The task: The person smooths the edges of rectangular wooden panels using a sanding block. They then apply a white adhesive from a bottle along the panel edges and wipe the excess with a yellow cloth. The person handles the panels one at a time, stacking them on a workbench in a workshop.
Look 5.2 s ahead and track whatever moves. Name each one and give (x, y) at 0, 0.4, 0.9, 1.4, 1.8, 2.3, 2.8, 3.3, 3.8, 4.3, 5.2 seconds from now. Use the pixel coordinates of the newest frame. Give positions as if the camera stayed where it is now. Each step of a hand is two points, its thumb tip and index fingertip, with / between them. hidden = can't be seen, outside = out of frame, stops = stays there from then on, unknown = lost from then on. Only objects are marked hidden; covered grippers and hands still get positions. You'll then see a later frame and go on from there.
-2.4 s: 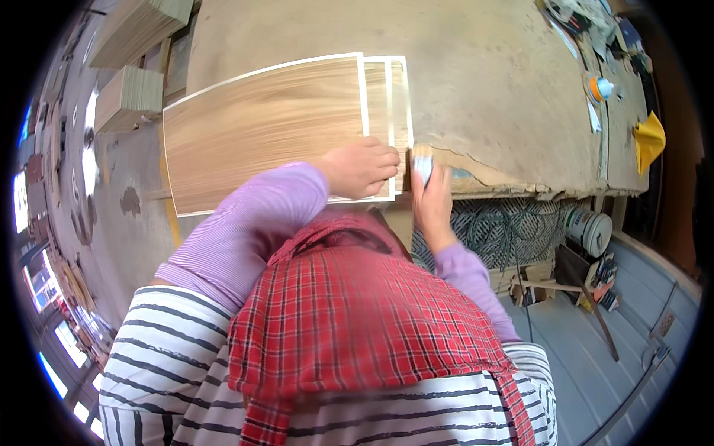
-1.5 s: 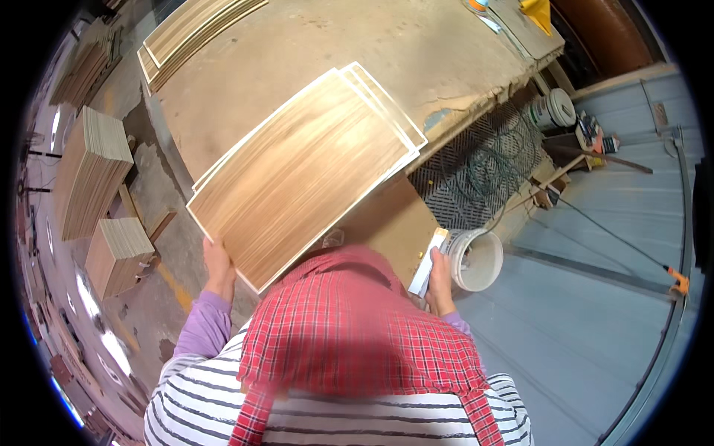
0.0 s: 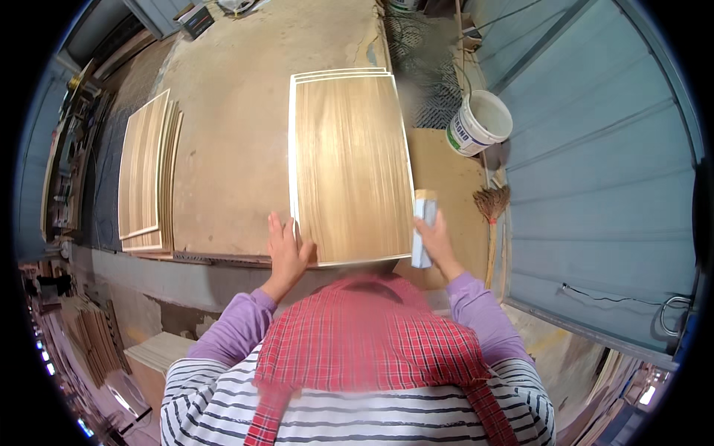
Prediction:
sanding block with pale blue sandpaper: (423, 229) (413, 116) (403, 97) (419, 177) (442, 290) (426, 246) (405, 94) (431, 278) (400, 213) (383, 201) (416, 259)
wooden panel with white edges: (350, 171) (350, 169) (350, 169) (350, 169) (350, 169) (350, 169) (350, 169) (350, 169) (345, 169) (335, 166) (334, 167)
left hand: (303, 241)/(289, 219) (375, 190)/(372, 164) (377, 194)/(374, 170) (378, 186)/(374, 161) (378, 181)/(374, 155) (376, 189)/(374, 161) (378, 197)/(375, 171) (376, 184)/(372, 158) (296, 199)/(290, 198) (281, 198)/(281, 203) (378, 181)/(372, 154)
right hand: (419, 215)/(422, 210) (412, 97)/(414, 103) (397, 78)/(404, 84) (410, 160)/(420, 159) (440, 277)/(446, 267) (421, 237)/(431, 225) (394, 79)/(409, 80) (424, 277)/(434, 263) (391, 205)/(407, 187) (376, 204)/(390, 184) (411, 247)/(426, 235)

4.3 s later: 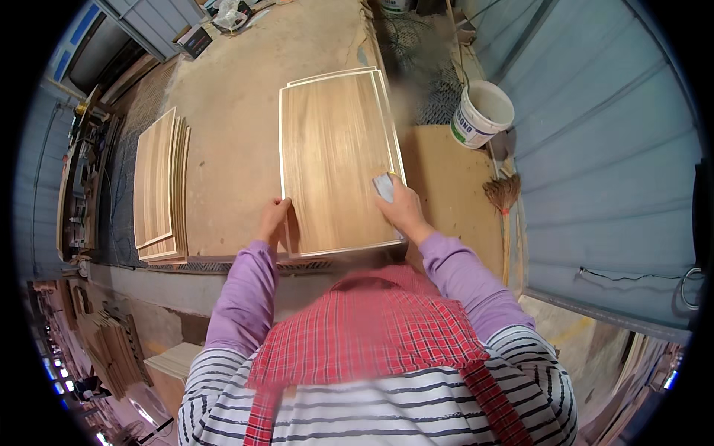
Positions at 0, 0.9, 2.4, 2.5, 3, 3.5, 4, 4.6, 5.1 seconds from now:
sanding block with pale blue sandpaper: (385, 192) (424, 247) (451, 239) (426, 218) (391, 190) (422, 183) (420, 235) (418, 237) (418, 227)
wooden panel with white edges: (337, 163) (334, 163) (339, 164) (336, 163) (340, 157) (331, 158) (324, 151) stops
left hand: (288, 198)/(289, 204) (378, 173)/(371, 148) (297, 177)/(283, 167) (290, 187)/(284, 180) (295, 184)/(290, 182) (284, 181)/(276, 175) (323, 165)/(312, 141) (375, 171)/(372, 145) (377, 173)/(373, 147)
right hand: (377, 195)/(391, 175) (417, 236)/(432, 224) (440, 230)/(449, 221) (417, 211)/(425, 197) (382, 182)/(396, 170) (415, 169)/(423, 168) (417, 222)/(427, 213) (413, 231)/(427, 219) (413, 224)/(425, 211)

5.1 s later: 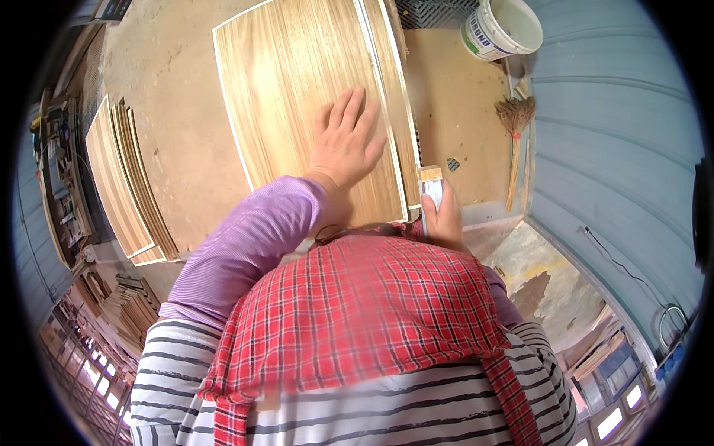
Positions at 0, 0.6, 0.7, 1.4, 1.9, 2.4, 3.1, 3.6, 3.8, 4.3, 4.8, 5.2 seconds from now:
sanding block with pale blue sandpaper: (431, 198) (406, 63) (398, 32) (408, 75) (428, 222) (506, 225) (547, 116) (559, 43) (536, 4) outside outside outside
left hand: (380, 138)/(373, 100) (381, 152)/(374, 112) (382, 154)/(375, 115) (381, 147)/(373, 110) (374, 135)/(367, 101) (380, 125)/(369, 89) (367, 86)/(354, 59) (378, 29)/outside (383, 24)/outside (391, 22)/(369, 8) (425, 37)/(395, 27) (414, 23)/(374, 9)
right hand: (425, 197)/(440, 177) (395, 60)/(417, 49) (385, 25)/(407, 17) (395, 68)/(414, 54) (417, 217)/(436, 197) (498, 211)/(505, 198) (567, 171)/(568, 163) (553, 54)/(550, 42) (534, 17)/(530, 9) outside outside outside

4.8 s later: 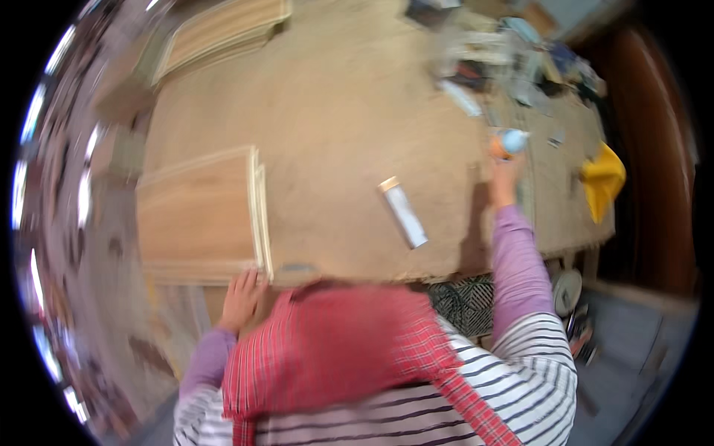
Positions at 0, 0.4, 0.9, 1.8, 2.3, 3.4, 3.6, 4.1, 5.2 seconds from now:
small white glue bottle: (513, 140) (524, 133) (404, 203) (254, 301) stops
left hand: (255, 297)/(265, 278) (262, 293)/(273, 268) (264, 283)/(274, 268) (283, 291)/(288, 288) (277, 290)/(283, 289) stops
right hand: (489, 147)/(508, 145) (525, 124)/(531, 129) (438, 183)/(439, 173) (323, 229)/(330, 213) stops

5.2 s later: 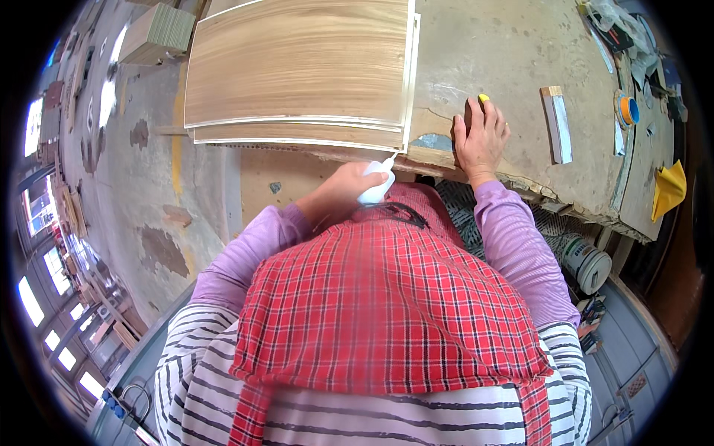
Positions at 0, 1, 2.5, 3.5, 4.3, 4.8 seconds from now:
small white glue bottle: (377, 181) (348, 62) (365, 48) (334, 57) stops
small yellow bottle cap: (483, 98) hidden hidden (417, 150) stops
left hand: (386, 175)/(386, 182) (366, 59)/(365, 58) (386, 49)/(385, 48) (351, 61)/(354, 56) stops
right hand: (459, 118)/(473, 100) (630, 43)/(629, 42) (606, 34)/(605, 28) (407, 161)/(411, 155) (408, 157)/(415, 154) (416, 173)/(402, 154)

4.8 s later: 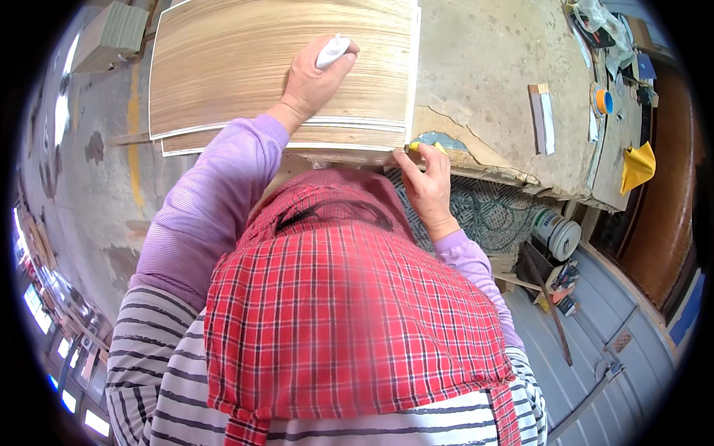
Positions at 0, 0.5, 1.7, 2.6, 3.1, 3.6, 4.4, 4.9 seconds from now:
small white glue bottle: (332, 51) (330, 53) (351, 160) (357, 163) (355, 162) (360, 167) (601, 106) (585, 93)
small yellow bottle cap: (414, 146) (421, 148) (484, 103) (484, 105) (484, 104) (483, 113) hidden hidden
left hand: (350, 59)/(353, 54) (347, 58)/(351, 53) (359, 171)/(355, 170) (369, 166)/(360, 169) (368, 164)/(358, 167) (368, 181)/(370, 166) (320, 113)/(309, 54) (332, 120)/(324, 64)
right hand: (411, 169)/(400, 151) (417, 169)/(410, 150) (458, 107)/(474, 102) (459, 110)/(474, 104) (459, 110)/(475, 104) (474, 118)/(480, 113) (599, 111)/(601, 109) (586, 100)/(593, 104)

